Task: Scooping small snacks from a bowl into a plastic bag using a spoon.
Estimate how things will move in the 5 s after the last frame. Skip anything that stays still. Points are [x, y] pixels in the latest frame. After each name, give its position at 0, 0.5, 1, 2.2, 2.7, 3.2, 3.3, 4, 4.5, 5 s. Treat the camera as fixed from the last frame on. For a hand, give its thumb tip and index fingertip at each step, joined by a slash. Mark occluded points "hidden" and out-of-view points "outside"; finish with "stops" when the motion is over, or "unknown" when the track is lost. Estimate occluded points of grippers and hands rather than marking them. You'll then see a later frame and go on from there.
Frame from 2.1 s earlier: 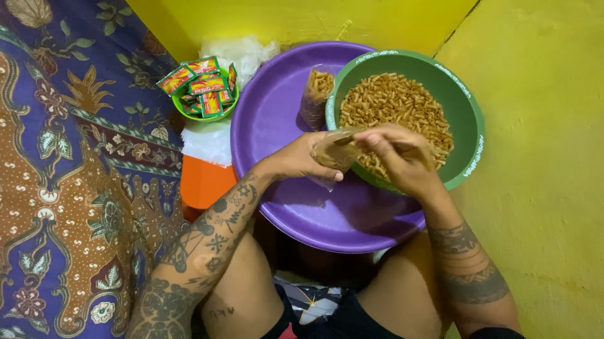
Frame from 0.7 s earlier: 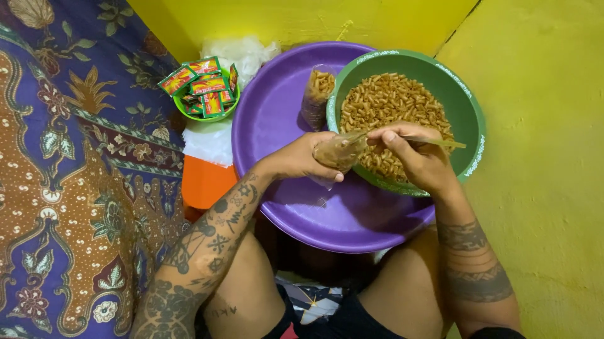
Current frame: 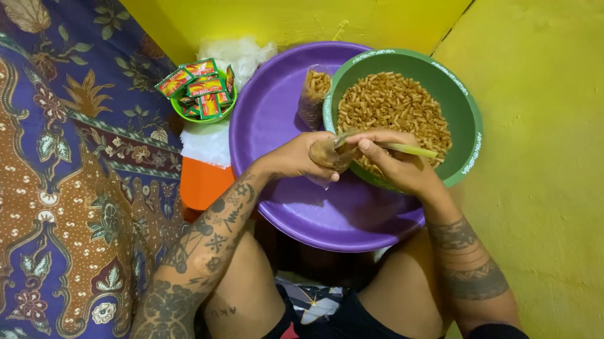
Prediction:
left hand: [336, 185]/[342, 155] [336, 180]/[343, 151] [337, 181]/[344, 153] [336, 184]/[343, 156] [336, 184]/[343, 156] [335, 186]/[343, 154] [335, 184]/[342, 154] [331, 185]/[339, 150] [331, 190]/[338, 155] [332, 198]/[344, 163]
right hand: [362, 143]/[349, 140] [359, 145]/[346, 144] [354, 143]/[344, 140] [364, 139]/[351, 142] [361, 145]/[347, 138] [351, 150]/[342, 143] [359, 144]/[349, 137] [356, 154]/[351, 133] [350, 152]/[349, 149] [353, 145]/[354, 130]

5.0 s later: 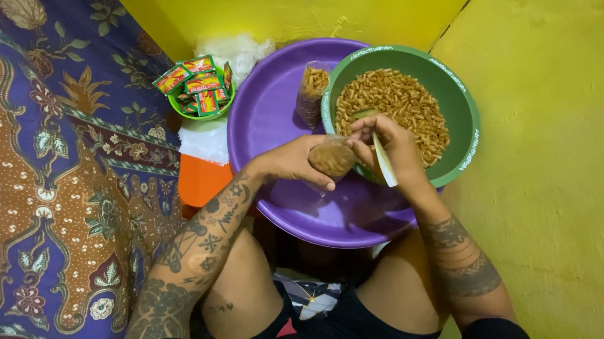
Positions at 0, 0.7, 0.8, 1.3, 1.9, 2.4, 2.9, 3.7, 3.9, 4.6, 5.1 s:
clear plastic bag of snacks: [331, 159] [327, 142] [324, 139] [321, 138] [329, 145] [335, 154] [330, 155] [331, 157] [328, 154] [333, 152] [335, 151]
metal spoon: [377, 143] [402, 110] [404, 112] [391, 121] [417, 110] [411, 119] [394, 125] [376, 145] [372, 148] [390, 146] [386, 144]
left hand: [331, 195]/[344, 160] [330, 180]/[339, 142] [327, 175]/[335, 136] [328, 167]/[338, 135] [333, 173]/[343, 136] [341, 182]/[350, 150] [334, 180]/[342, 151] [336, 187]/[348, 153] [336, 179]/[344, 149] [337, 183]/[349, 152] [339, 184]/[350, 152]
right hand: [352, 142]/[353, 126] [401, 102]/[387, 97] [407, 101]/[391, 108] [381, 123]/[379, 133] [418, 101]/[399, 106] [410, 109]/[392, 118] [388, 119]/[371, 128] [360, 145]/[343, 140] [356, 145]/[338, 139] [372, 142]/[354, 138] [359, 142]/[353, 136]

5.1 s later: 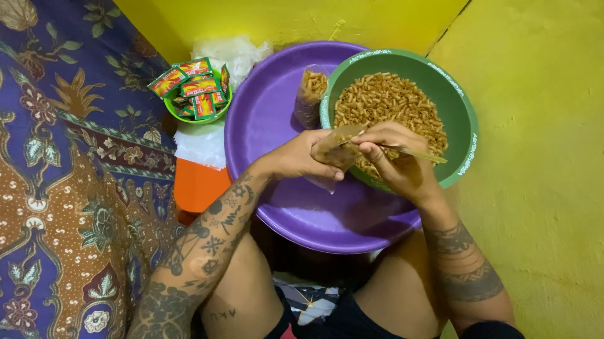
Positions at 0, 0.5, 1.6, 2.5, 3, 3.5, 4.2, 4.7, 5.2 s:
clear plastic bag of snacks: [335, 153] [332, 155] [330, 157] [328, 155] [333, 149] [338, 152] [333, 138] [335, 150] [336, 149]
metal spoon: [387, 147] [381, 143] [376, 152] [371, 154] [376, 153] [384, 152] [416, 149] [393, 148] [393, 146]
left hand: [340, 186]/[350, 154] [344, 189]/[351, 158] [337, 188]/[346, 156] [332, 186]/[344, 151] [332, 190]/[346, 149] [342, 185]/[350, 135] [338, 169]/[343, 136] [342, 179]/[343, 149] [341, 176]/[344, 147]
right hand: [360, 145]/[353, 138] [353, 141]/[347, 141] [350, 148]/[339, 145] [342, 162]/[341, 144] [347, 153]/[353, 153] [351, 150]/[360, 152] [400, 135]/[376, 127] [371, 136]/[345, 135] [364, 137]/[359, 138]

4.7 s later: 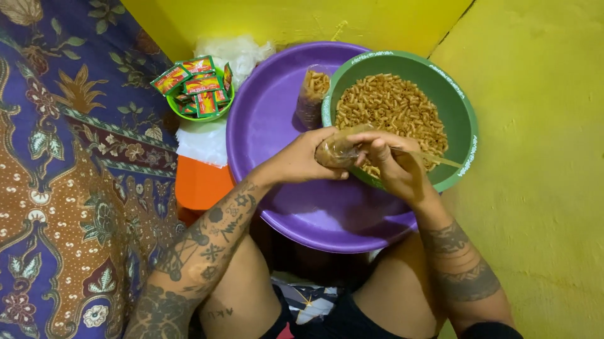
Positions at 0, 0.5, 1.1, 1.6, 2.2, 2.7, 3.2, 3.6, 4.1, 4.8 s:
metal spoon: [396, 150] [396, 148] [393, 138] [389, 140] [395, 140] [386, 141] [390, 139] [390, 138] [393, 135] [389, 138]
right hand: [374, 138]/[348, 136] [367, 139]/[362, 140] [377, 133]/[365, 135] [370, 138]/[358, 137] [378, 136]/[363, 134] [367, 139]/[354, 139] [369, 137]/[356, 133] [368, 137]/[357, 134] [376, 134]/[365, 130] [370, 136]/[358, 135]

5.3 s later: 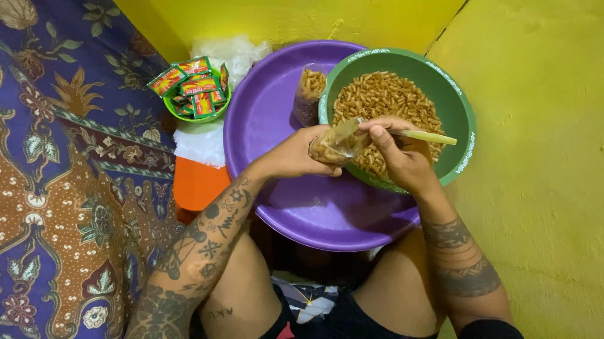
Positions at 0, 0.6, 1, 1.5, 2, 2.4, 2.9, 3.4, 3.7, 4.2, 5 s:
clear plastic bag of snacks: [335, 145] [331, 146] [331, 147] [332, 146] [319, 127] [297, 108] [313, 122] [325, 148] [327, 149] [334, 150] [335, 150]
metal spoon: [392, 133] [380, 138] [378, 142] [388, 139] [434, 120] [411, 112] [390, 125] [415, 109] [421, 107] [382, 137] [370, 149]
left hand: [338, 177]/[340, 149] [338, 178]/[340, 149] [338, 180]/[339, 151] [336, 179]/[336, 149] [330, 163]/[327, 120] [320, 134]/[313, 101] [328, 155]/[323, 119] [331, 179]/[336, 148] [330, 179]/[336, 149] [339, 185]/[341, 154] [343, 180]/[345, 151]
right hand: [374, 129]/[361, 126] [358, 137]/[347, 137] [353, 142]/[342, 141] [363, 134]/[349, 132] [431, 109]/[404, 102] [405, 106]/[397, 109] [382, 125]/[379, 137] [411, 103]/[398, 112] [415, 100]/[399, 108] [368, 129]/[367, 137] [359, 147]/[349, 141]

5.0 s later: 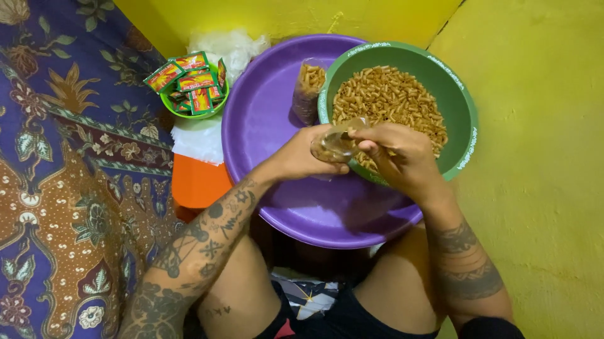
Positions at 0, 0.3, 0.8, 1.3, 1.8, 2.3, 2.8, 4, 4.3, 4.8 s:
metal spoon: [373, 144] [379, 150] [375, 144] [387, 143] [384, 140] [381, 141] [377, 149] [380, 143] [392, 137] [407, 134]
right hand: [361, 141]/[351, 135] [361, 144]/[349, 134] [360, 141]/[353, 136] [370, 138]/[362, 136] [364, 137]/[358, 136] [358, 138]/[354, 137] [350, 150]/[347, 148] [353, 139]/[350, 139] [363, 132]/[358, 131] [407, 132]/[372, 124]

